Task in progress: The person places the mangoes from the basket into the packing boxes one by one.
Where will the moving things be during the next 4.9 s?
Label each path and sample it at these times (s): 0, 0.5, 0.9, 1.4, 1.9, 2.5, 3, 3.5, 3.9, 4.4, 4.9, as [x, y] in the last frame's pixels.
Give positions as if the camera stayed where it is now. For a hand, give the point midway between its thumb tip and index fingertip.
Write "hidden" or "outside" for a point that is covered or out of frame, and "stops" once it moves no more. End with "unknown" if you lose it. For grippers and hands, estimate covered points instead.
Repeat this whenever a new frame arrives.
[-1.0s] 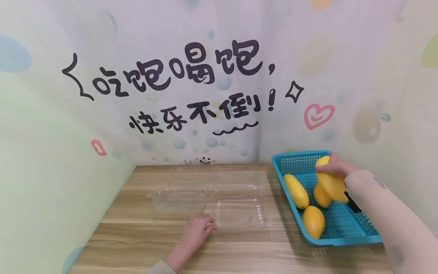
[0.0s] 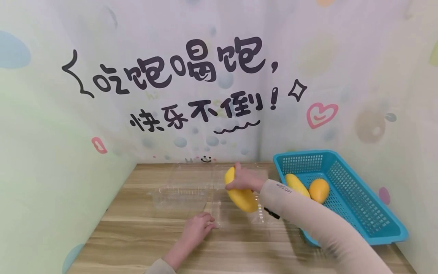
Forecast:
large curved yellow mango: [240, 192] [228, 209] [229, 211] [230, 212] [229, 211] [232, 211] stops
small orange mango: [319, 190] [319, 190] [319, 190] [319, 190] [319, 190] [319, 190] [319, 190] [321, 193] [321, 191] [322, 194] [323, 180]
right hand: [230, 176] [220, 193] [220, 196] [219, 200] [219, 200] [221, 194] [279, 151] [319, 182] [317, 186] [317, 189] [318, 173]

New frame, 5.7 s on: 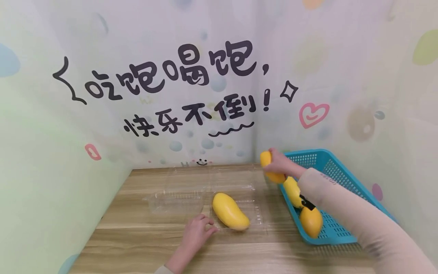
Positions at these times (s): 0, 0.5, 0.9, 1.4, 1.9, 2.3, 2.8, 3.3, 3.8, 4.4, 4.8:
small orange mango: [272, 167] [246, 192] [247, 203] [249, 208] stops
right hand: [266, 160] [239, 185] [240, 199] [242, 201] [243, 203] [248, 186] [258, 176] [259, 183] stops

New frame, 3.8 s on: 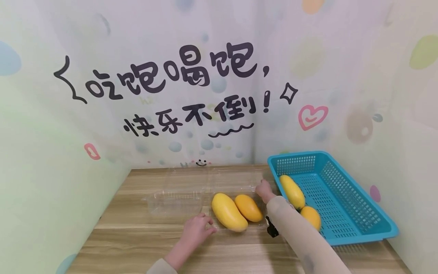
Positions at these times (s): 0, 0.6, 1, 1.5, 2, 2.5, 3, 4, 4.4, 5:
right hand: [260, 184] [259, 184] [258, 185] [263, 182] [264, 188] [263, 204] [267, 215] [264, 219] stops

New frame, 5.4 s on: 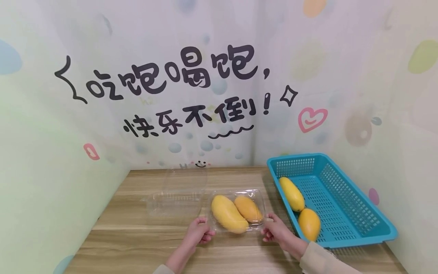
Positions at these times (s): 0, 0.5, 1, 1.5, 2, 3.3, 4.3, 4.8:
clear plastic clamshell box: [237, 211] [236, 210] [236, 209] [236, 209] [236, 203] [239, 177] stops
left hand: [208, 225] [209, 225] [207, 223] [206, 220] [206, 219] [202, 201] [147, 211] [153, 209]
right hand: [263, 219] [265, 220] [266, 219] [243, 221] [238, 214] [239, 181] [287, 187] [285, 188]

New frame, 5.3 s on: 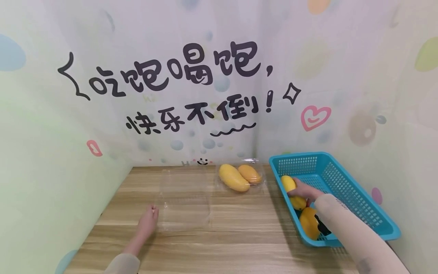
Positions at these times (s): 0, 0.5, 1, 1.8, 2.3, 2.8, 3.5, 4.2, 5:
long yellow mango: [294, 193] [294, 193] [294, 193] [294, 193] [294, 192] [294, 192] [297, 179] [255, 177] [228, 229]
clear plastic clamshell box: [185, 203] [185, 198] [200, 193] [232, 209] [238, 213] stops
left hand: [156, 209] [155, 204] [171, 202] [200, 216] [208, 220] [208, 218] [207, 217] stops
right hand: [288, 187] [289, 187] [289, 187] [289, 187] [289, 189] [291, 190] [292, 178] [253, 174] [225, 227]

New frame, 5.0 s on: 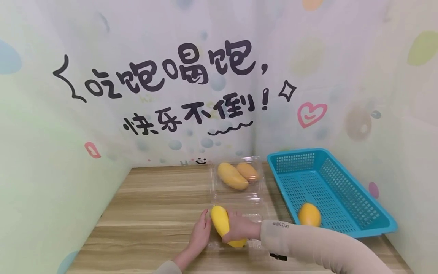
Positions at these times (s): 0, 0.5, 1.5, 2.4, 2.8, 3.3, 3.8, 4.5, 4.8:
plump orange mango: [309, 216] [309, 216] [309, 216] [307, 220] [309, 220] [306, 199] [285, 182] [248, 210] [249, 216]
right hand: [224, 225] [223, 228] [290, 173] [301, 213] [300, 212] [293, 191] [272, 174] [237, 204] [237, 209]

